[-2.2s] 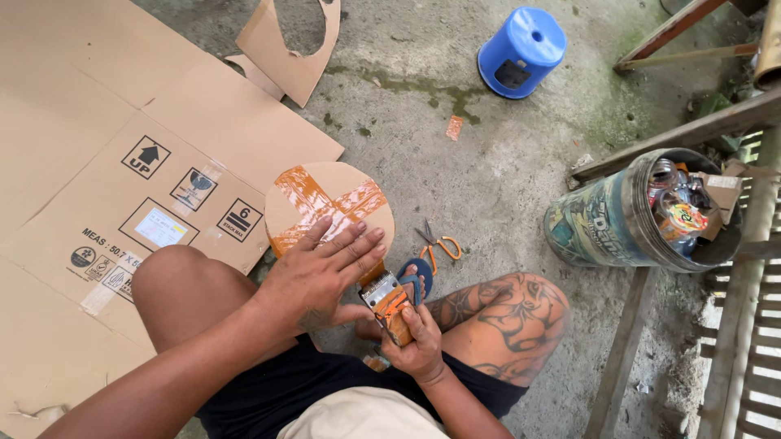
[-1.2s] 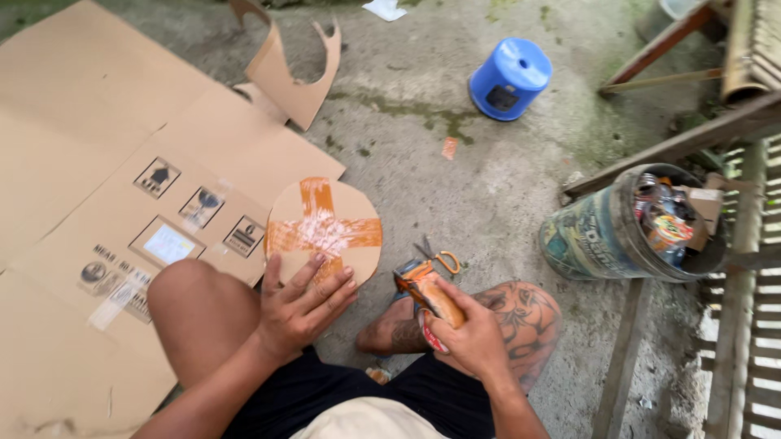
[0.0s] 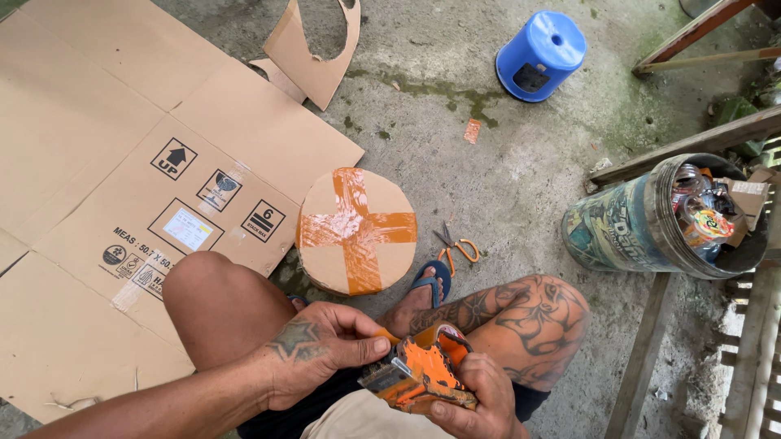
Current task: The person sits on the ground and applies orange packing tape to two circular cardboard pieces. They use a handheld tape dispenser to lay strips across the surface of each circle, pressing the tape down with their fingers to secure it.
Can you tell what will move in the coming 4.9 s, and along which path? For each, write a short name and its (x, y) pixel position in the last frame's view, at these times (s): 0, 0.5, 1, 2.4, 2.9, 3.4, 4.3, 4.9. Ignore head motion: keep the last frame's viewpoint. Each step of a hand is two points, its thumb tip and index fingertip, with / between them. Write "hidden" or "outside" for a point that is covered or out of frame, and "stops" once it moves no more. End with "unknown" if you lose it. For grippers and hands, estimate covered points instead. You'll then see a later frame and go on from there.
orange handheld tape dispenser: (417, 372) (393, 349) (414, 342) (403, 327) (404, 319) (403, 317) (422, 329) (430, 342)
left hand: (386, 344)/(390, 348) (369, 272)/(369, 272) (323, 148)/(321, 152) (314, 161)/(324, 154) (301, 177)/(329, 187) (387, 338)/(395, 255) (372, 288)/(379, 261) (382, 315)/(380, 277)
right hand: (424, 402)/(436, 404) (402, 386)/(417, 365) (414, 381)/(435, 347) (397, 356)/(423, 331) (399, 346)/(424, 321) (400, 341)/(422, 317) (426, 349)/(430, 311) (437, 380)/(462, 348)

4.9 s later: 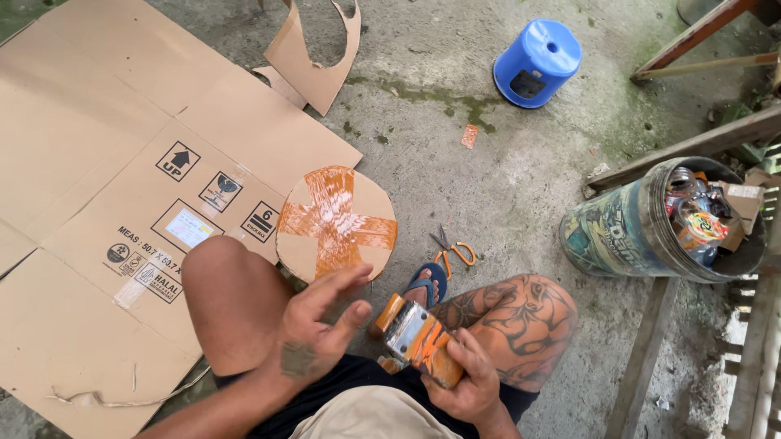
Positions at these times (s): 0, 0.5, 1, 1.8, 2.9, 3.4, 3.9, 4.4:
orange handheld tape dispenser: (420, 339) (410, 354) (402, 338) (406, 322) (400, 309) (397, 322) (423, 294) (438, 316)
left hand: (370, 308)/(368, 271) (374, 320)/(383, 327) (314, 222)/(315, 230) (297, 165)/(292, 176) (286, 191)/(291, 174) (387, 281)/(368, 252) (359, 275)/(352, 253) (368, 289)/(367, 259)
right hand: (427, 378)/(450, 345) (411, 384)/(428, 372) (419, 374)/(423, 341) (418, 364)/(427, 321) (397, 333)/(420, 310) (400, 347)/(406, 312) (427, 321)/(430, 282) (442, 353)/(468, 317)

